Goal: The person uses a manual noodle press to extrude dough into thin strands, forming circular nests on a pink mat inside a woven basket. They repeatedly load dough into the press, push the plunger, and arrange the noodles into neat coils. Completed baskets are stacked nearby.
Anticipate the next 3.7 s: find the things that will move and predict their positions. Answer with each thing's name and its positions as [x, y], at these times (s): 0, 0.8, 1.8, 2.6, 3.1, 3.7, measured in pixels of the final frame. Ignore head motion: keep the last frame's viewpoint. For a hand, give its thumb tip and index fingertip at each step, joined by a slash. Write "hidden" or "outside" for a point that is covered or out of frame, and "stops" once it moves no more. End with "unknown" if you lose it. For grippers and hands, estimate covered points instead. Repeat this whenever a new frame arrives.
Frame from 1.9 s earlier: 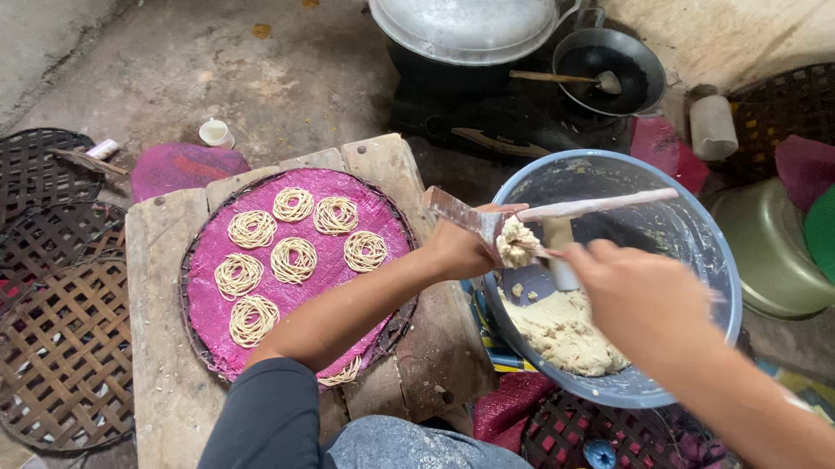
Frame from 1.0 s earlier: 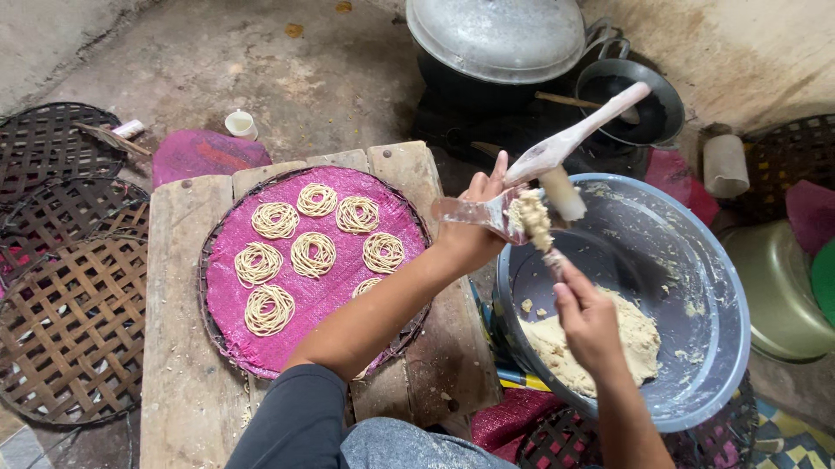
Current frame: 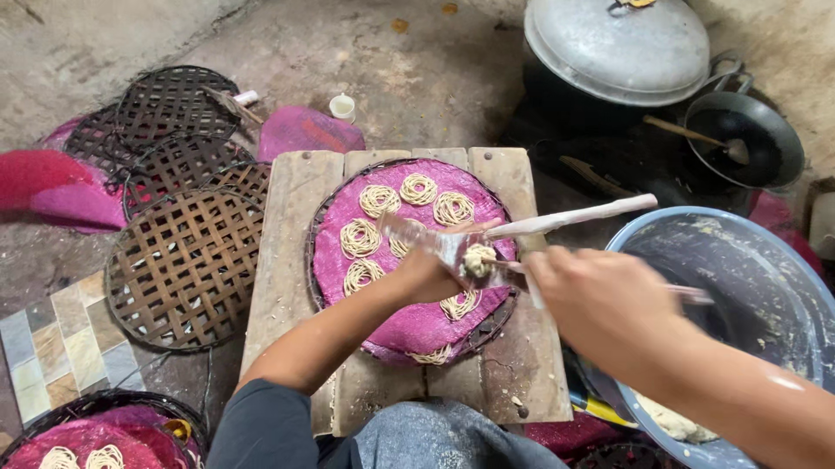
wooden noodle press: [470, 254] [423, 221] [412, 384] [459, 278] [450, 264] [451, 249]
wooden dough stick: [515, 268] [496, 301] [519, 342] stops
left hand: [481, 279]/[495, 222] [436, 235]/[416, 193] [432, 379]/[432, 363] [348, 217]/[375, 218] [340, 208]/[362, 213] [344, 193]/[372, 196]
right hand: [566, 299]/[557, 277] [523, 328]/[515, 303] [440, 395]/[432, 375] [516, 284]/[506, 318] [488, 274]/[507, 308] [494, 262]/[502, 285]

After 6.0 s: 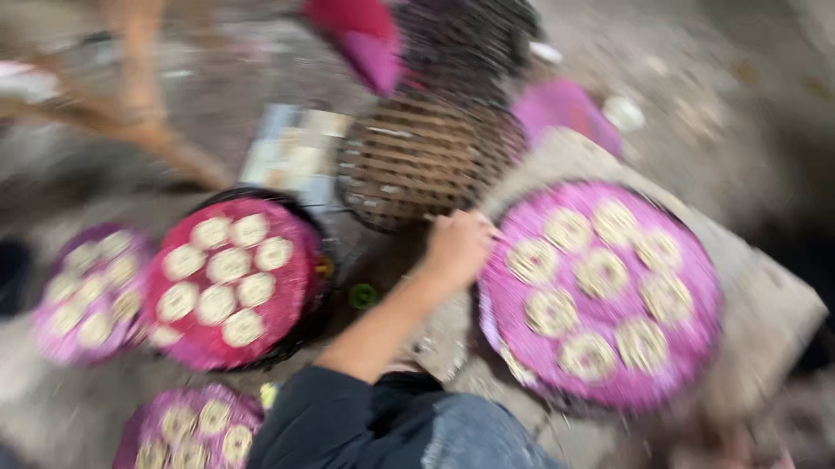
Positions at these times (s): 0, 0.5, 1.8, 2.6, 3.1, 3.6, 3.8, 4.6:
pink-purple round mat with noodle nests: [600, 289] [600, 289] [600, 289] [600, 289] [608, 300] [610, 288] [577, 255] [396, 162]
left hand: [487, 241]/[489, 238] [501, 260]/[494, 251] [505, 260]/[497, 251] [507, 252]/[500, 243] [519, 248]/[526, 232] [528, 225]/[546, 211] [475, 179]/[497, 162] [343, 141]/[349, 114]
right hand: [726, 398]/[766, 416] [738, 385]/[820, 397] [672, 395]/[690, 399] [679, 390]/[691, 397] [691, 385]/[698, 375] [723, 355]/[730, 334] [706, 286]/[705, 264] [444, 125]/[436, 113]

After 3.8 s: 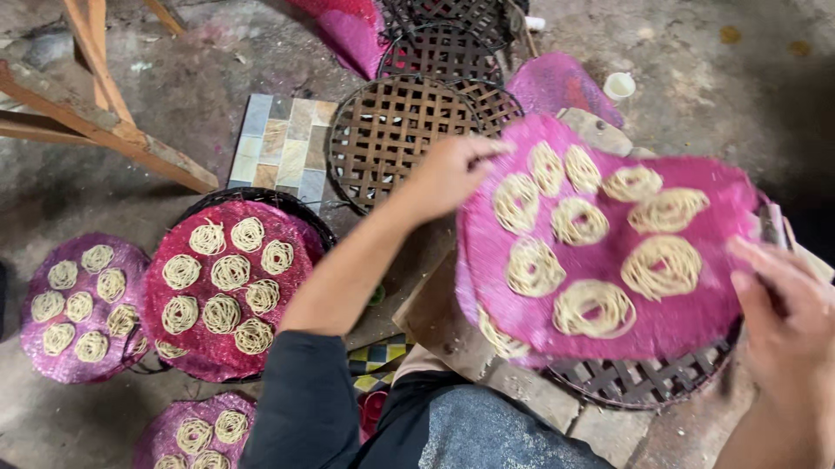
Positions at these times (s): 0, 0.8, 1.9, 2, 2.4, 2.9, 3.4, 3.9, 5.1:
wooden noodle press: [780, 234] [780, 234] [780, 234] [780, 234] [780, 234] [780, 234] [780, 234] [780, 234] [681, 300]
pink-purple round mat with noodle nests: [600, 245] [396, 154] [407, 154] stops
crimson round mat: hidden hidden hidden hidden hidden hidden outside [652, 332] [629, 309]
dark woven bamboo tray: [629, 326] [629, 326] [616, 313] [600, 306] [601, 307] [609, 305] [610, 311] [611, 313] [630, 311]
left hand: [486, 168]/[508, 148] [337, 132]/[342, 101] [573, 211]/[578, 184] [551, 212]/[566, 189] [542, 213]/[562, 189] [563, 211]/[576, 178] [537, 202]/[562, 183] [544, 236]/[556, 243] [548, 177]/[633, 175]
right hand: [735, 270]/[735, 249] [445, 109]/[436, 97] outside outside outside outside outside [623, 240]/[626, 213] [722, 371]/[664, 371]

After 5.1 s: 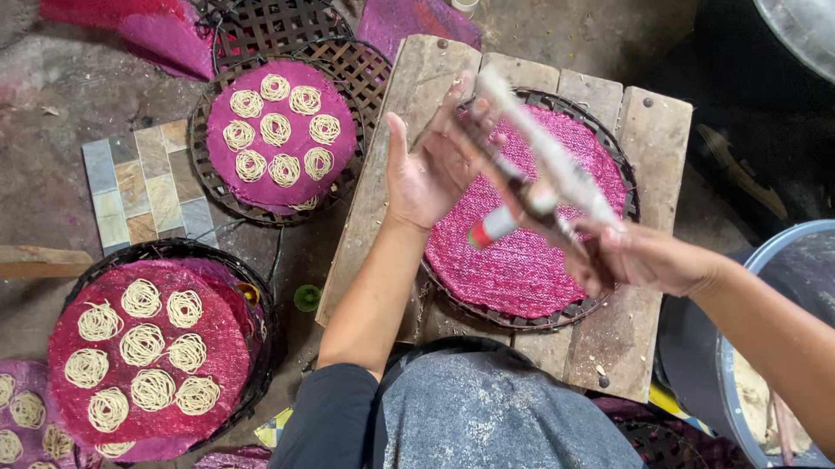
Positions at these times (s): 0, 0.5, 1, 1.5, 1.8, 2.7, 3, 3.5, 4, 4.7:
wooden noodle press: [541, 182] [481, 199] [480, 183] [486, 173] [494, 175] [481, 132] [489, 132] [493, 124] [494, 111] [643, 168]
left hand: [378, 111]/[466, 78] [363, 121]/[397, 133] [358, 110]/[397, 121] [372, 106]/[412, 108] [426, 146]/[453, 166] [352, 46]/[390, 67] [372, 71]/[402, 86] [374, 65]/[401, 77] [440, 89]/[462, 117] [429, 130]/[428, 114]
right hand: [603, 230]/[564, 250] [529, 216]/[536, 251] [516, 204]/[526, 226] [523, 187]/[528, 188] [531, 190]/[527, 190] [518, 150]/[521, 174] [521, 147]/[531, 163] [523, 135]/[533, 139] [528, 125]/[531, 120] [680, 235]/[615, 229]

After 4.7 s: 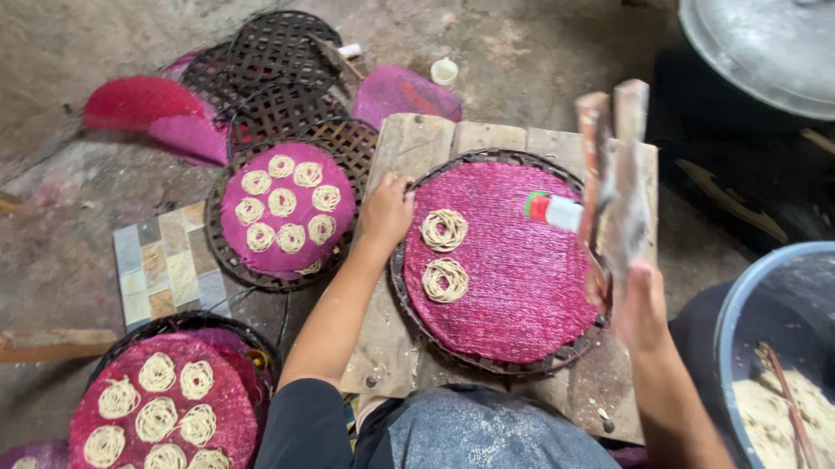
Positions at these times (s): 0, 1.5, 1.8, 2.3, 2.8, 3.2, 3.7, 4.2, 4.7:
wooden noodle press: [611, 208] [573, 265] [717, 331] [669, 273] [610, 259] [707, 306] [728, 312] [703, 306] [775, 351]
wooden dough stick: [788, 397] [788, 397] [788, 397] [788, 397] [813, 430] [834, 458] [814, 407] outside outside
crimson round mat: [502, 261] [531, 282] stops
dark woven bamboo tray: [501, 262] [525, 282] stops
left hand: [413, 192]/[411, 178] [537, 275]/[546, 274] [648, 345]/[650, 352] [680, 299]/[679, 271] [621, 291]/[622, 282] [672, 332]/[689, 331] [709, 351]/[713, 343] [686, 348]/[709, 302] [740, 377]/[801, 287]
right hand: [650, 270]/[594, 268] [765, 408]/[792, 387] outside [768, 345]/[795, 330] outside outside [803, 426]/outside outside/[827, 417] outside

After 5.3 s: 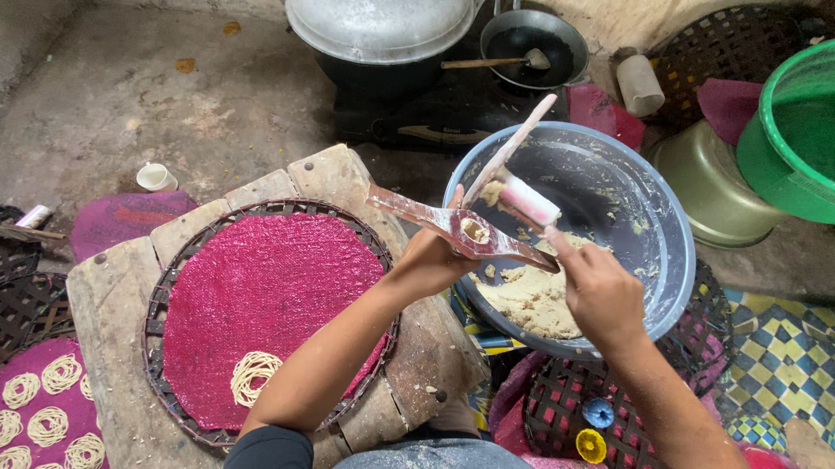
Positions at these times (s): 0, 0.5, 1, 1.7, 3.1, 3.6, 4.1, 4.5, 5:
wooden noodle press: [475, 227] [479, 234] [470, 246] [487, 252] [382, 203] [304, 245] [198, 258] [197, 259] [227, 275]
wooden dough stick: [545, 234] [549, 234] [578, 295] [516, 310] [543, 264] [335, 223] [203, 242] [258, 250] [248, 235]
left hand: [479, 264]/[471, 211] [486, 271]/[459, 183] [493, 274]/[475, 233] [511, 260]/[484, 210] [406, 217]/[393, 203] [315, 271]/[298, 225] [221, 258]/[185, 236] [226, 261]/[194, 241] [236, 274]/[184, 240]
right hand: [563, 266]/[548, 231] [568, 263]/[560, 230] [596, 318]/[574, 301] [524, 319]/[517, 314] [562, 276]/[544, 263] [354, 241]/[359, 233] [265, 253]/[236, 237] [302, 264]/[286, 253] [271, 249]/[288, 246]

